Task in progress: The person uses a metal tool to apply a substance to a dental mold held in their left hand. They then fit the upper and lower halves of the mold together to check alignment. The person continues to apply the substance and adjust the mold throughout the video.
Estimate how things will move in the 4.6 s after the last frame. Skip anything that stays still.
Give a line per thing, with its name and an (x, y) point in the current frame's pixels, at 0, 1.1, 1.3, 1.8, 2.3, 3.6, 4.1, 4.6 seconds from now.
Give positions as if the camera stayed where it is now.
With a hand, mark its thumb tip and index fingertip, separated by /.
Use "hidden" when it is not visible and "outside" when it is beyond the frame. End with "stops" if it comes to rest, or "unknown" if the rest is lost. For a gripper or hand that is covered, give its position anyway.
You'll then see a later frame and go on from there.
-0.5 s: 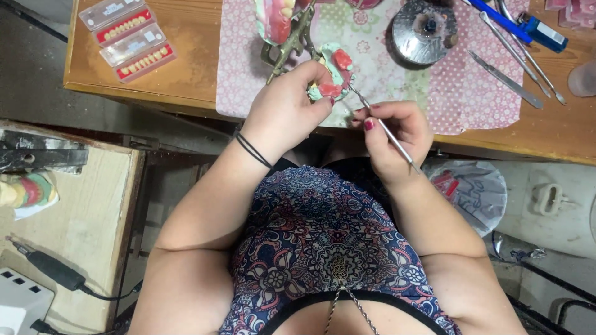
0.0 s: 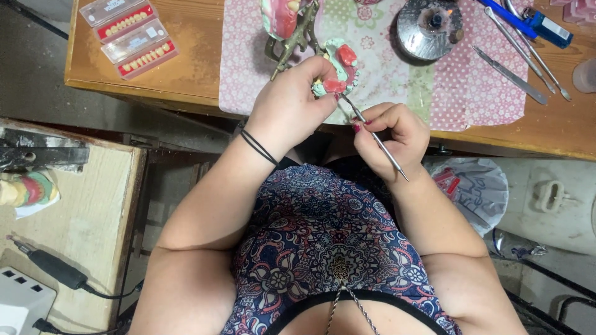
metal wax carving tool: (372, 136) (372, 132) (374, 130) (361, 91) (343, 88) hidden hidden hidden
left hand: (328, 101)/(331, 89) (330, 102)/(334, 89) (329, 102)/(333, 89) (330, 99)/(329, 90) (331, 98)/(333, 84) (329, 99)/(331, 86) (329, 99)/(330, 82) (325, 100)/(325, 78)
right hand: (358, 124)/(372, 132) (357, 116)/(369, 127) (356, 116)/(369, 124) (341, 85)/(356, 81) (348, 65)/(347, 73) unknown

